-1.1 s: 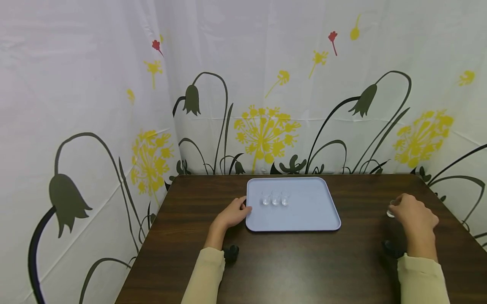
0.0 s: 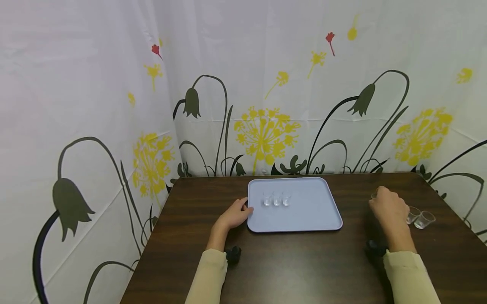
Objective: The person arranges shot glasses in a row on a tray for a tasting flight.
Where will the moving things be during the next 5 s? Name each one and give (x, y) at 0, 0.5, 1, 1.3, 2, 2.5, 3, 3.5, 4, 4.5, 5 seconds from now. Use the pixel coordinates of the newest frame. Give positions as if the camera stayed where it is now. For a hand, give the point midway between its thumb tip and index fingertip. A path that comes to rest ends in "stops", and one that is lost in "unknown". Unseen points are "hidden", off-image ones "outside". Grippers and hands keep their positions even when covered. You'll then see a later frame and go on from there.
clear shot glass: (376, 198) (361, 193) (345, 192) (337, 190) (317, 191) (309, 194) (302, 197) (299, 198) stops
right hand: (366, 199) (349, 194) (334, 194) (326, 191) (307, 188) (297, 191) (290, 192) (288, 193) stops

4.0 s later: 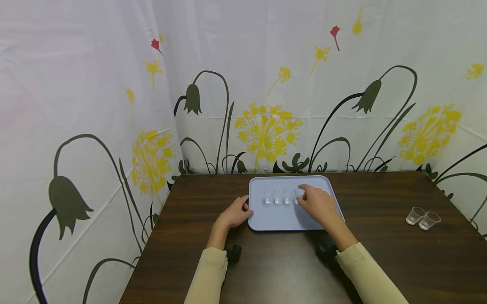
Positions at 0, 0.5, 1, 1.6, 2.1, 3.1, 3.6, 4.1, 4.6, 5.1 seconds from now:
right hand: (288, 192) (288, 192) (287, 192) (297, 196) (317, 197) (360, 194) (387, 196) (398, 201) (398, 207) (403, 209)

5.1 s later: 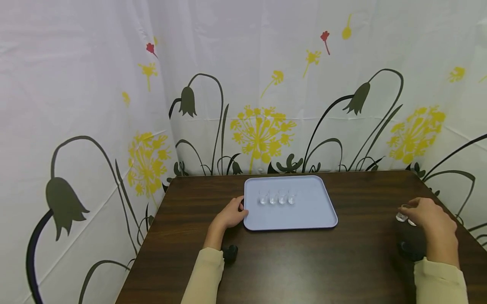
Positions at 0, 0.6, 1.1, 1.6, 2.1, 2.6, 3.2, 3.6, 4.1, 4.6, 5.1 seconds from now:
clear shot glass: (404, 214) (402, 212) (391, 205) (388, 206) (382, 203) (372, 196) (352, 187) (334, 186) (315, 187) (305, 194) (302, 196)
right hand: (393, 207) (389, 208) (378, 204) (375, 205) (372, 203) (363, 198) (339, 183) (322, 182) (303, 186) (294, 190) (291, 192)

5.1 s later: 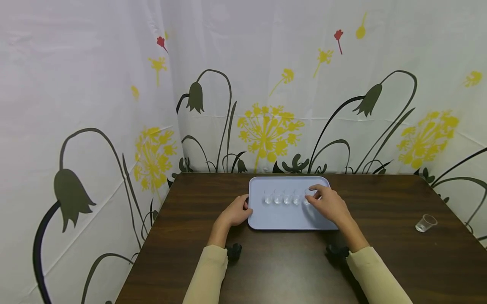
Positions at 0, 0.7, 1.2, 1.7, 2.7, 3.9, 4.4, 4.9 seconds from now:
right hand: (297, 192) (297, 193) (296, 192) (302, 197) (373, 196) (414, 216) unknown

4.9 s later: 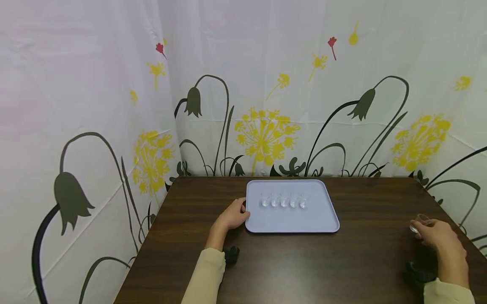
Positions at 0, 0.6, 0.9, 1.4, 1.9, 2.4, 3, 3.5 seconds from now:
clear shot glass: (419, 224) (400, 213) (389, 207) (368, 203) (347, 198) (331, 196) (320, 201) hidden
right hand: (404, 224) (389, 213) (378, 207) (356, 204) (334, 200) (318, 196) (308, 201) unknown

